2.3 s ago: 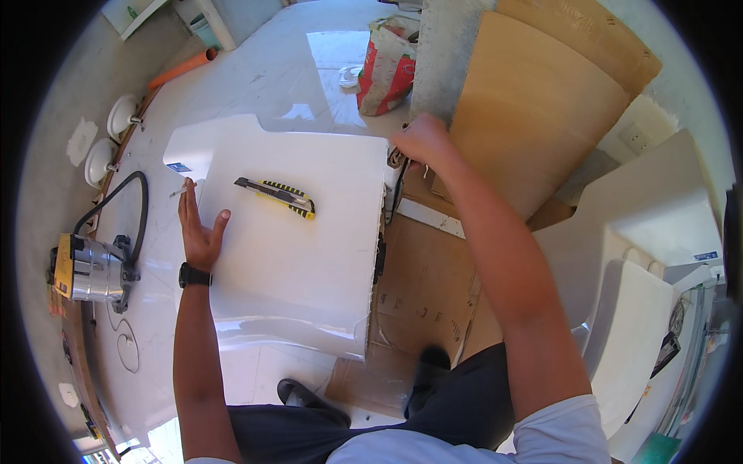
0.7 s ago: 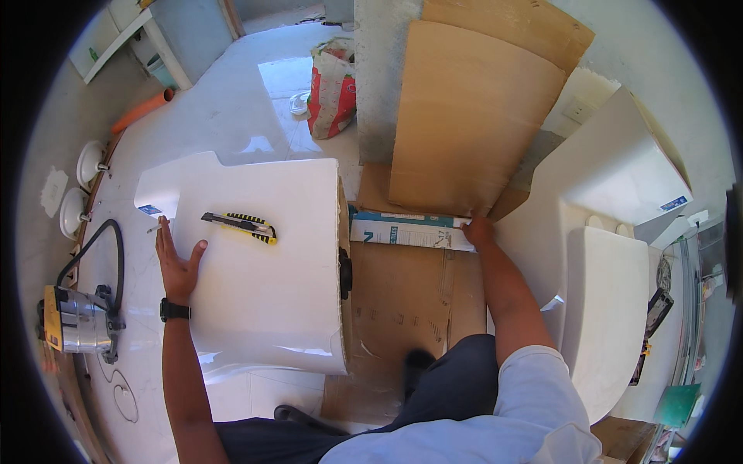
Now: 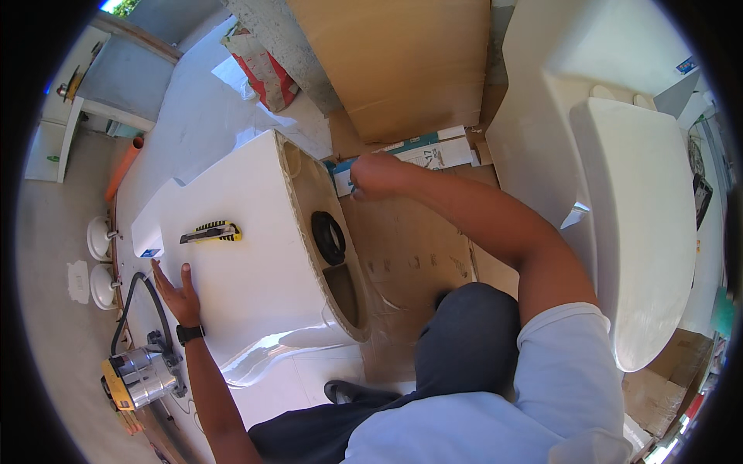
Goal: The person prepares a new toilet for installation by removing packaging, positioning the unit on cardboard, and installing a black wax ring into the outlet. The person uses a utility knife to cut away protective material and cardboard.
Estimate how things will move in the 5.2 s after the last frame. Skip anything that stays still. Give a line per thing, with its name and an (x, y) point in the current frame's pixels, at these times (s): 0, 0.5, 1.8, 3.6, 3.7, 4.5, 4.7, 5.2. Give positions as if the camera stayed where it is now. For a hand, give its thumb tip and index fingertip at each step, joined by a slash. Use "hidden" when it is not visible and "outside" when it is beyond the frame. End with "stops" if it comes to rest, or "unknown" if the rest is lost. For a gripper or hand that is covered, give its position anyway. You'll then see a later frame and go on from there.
left hand: (185, 265)/(152, 259) (179, 272)/(150, 264) (177, 274)/(151, 265) (176, 280)/(150, 269) (177, 280)/(150, 269) (173, 273)/(151, 266) stops
right hand: (361, 198)/(362, 181) (334, 262)/(317, 209) (330, 253)/(315, 219) (336, 261)/(324, 242) (337, 260)/(325, 242) (340, 238)/(324, 223) (334, 245)/(319, 233) (338, 256)/(323, 245)

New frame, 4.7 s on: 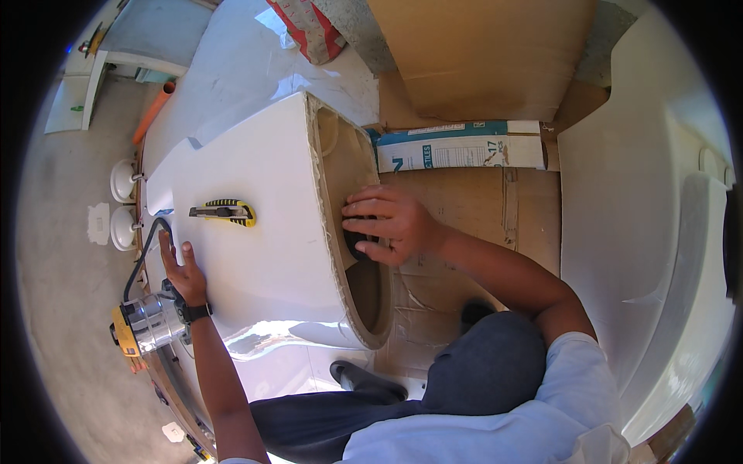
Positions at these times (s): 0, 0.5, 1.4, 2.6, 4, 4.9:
right hand: (365, 240)/(349, 224) (368, 253)/(352, 237) (368, 202)/(369, 213) (353, 192)/(356, 199) (366, 189)/(367, 217) (374, 196)/(366, 228)

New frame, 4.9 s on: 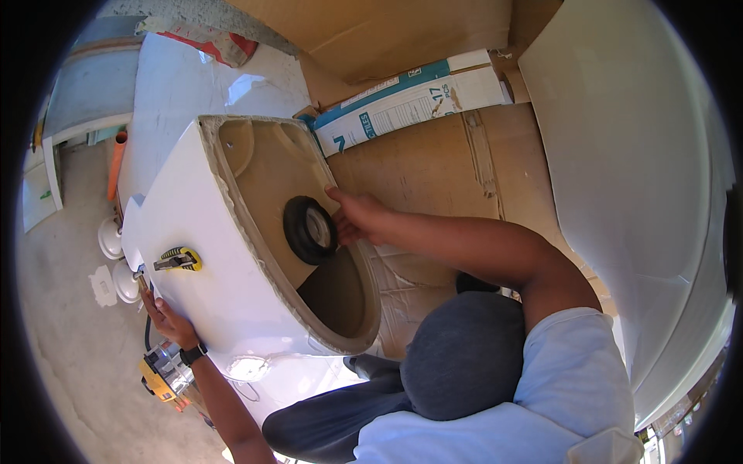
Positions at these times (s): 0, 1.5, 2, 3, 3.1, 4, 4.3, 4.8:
black wax ring: (311, 230) (315, 224) stops
left hand: (156, 300)/(142, 290) (159, 294)/(143, 288) (156, 289)/(143, 284) (162, 288)/(147, 282) stops
right hand: (325, 185)/(331, 219) (332, 195)/(343, 238) (308, 187)/(343, 224) (348, 248)/(340, 236) (347, 247)/(339, 235) (345, 248)/(345, 232) (344, 263)/(341, 238) (334, 252)/(344, 237)

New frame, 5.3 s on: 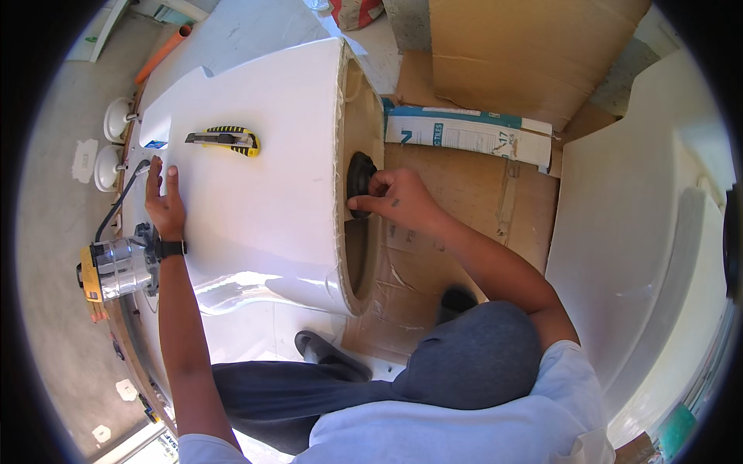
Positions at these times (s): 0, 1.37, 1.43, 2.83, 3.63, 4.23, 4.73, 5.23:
right hand: (354, 208)/(375, 204) (354, 191)/(369, 197) (355, 189)/(368, 196) (355, 158)/(370, 177) (371, 170)/(354, 152) (373, 169)/(362, 142) (375, 173)/(364, 161) (302, 118)/(327, 110)

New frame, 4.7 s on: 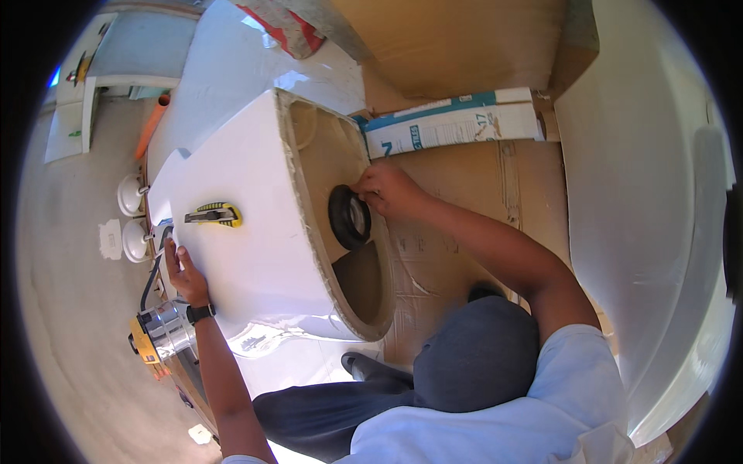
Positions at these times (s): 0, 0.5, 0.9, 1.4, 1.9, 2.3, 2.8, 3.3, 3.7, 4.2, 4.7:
yellow and black utility knife: (215, 215) (215, 215) (210, 212) (348, 86) (322, 88) (311, 91) (324, 120) (316, 86) (317, 83) (315, 82) (325, 132)
right hand: (366, 196)/(352, 187) (263, 182)/(284, 164) (226, 214)/(222, 191) (345, 78)/(349, 75) (311, 88)/(332, 102) (301, 95)/(327, 105) (312, 122)/(341, 126) (302, 94)/(341, 98) (306, 97)/(344, 98) (305, 98)/(339, 93) (315, 137)/(346, 126)

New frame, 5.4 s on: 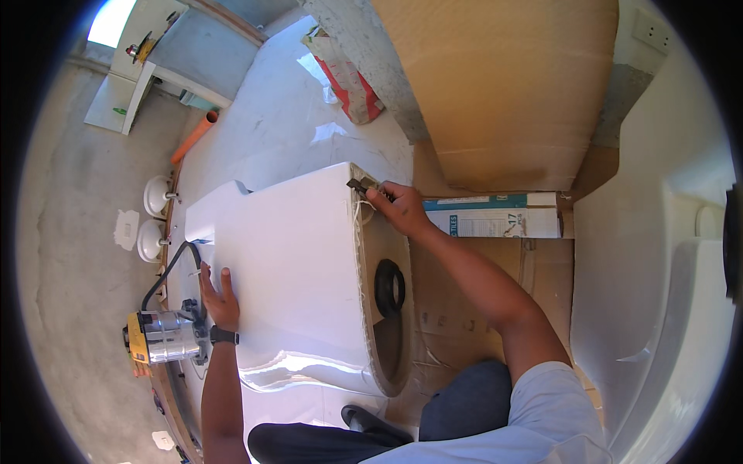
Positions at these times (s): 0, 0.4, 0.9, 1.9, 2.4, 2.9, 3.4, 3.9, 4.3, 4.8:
yellow and black utility knife: (375, 190) (373, 228) (382, 194) (383, 189) (386, 262) (395, 223) (386, 246) (394, 301) (388, 207) (393, 295)
right hand: (368, 194)/(377, 203) (366, 235)/(374, 229) (375, 200)/(396, 200) (374, 195)/(396, 196) (380, 275)/(400, 262) (388, 235)/(409, 230) (376, 254)/(389, 248) (387, 314)/(402, 296) (379, 216)/(410, 216) (389, 312)/(426, 282)

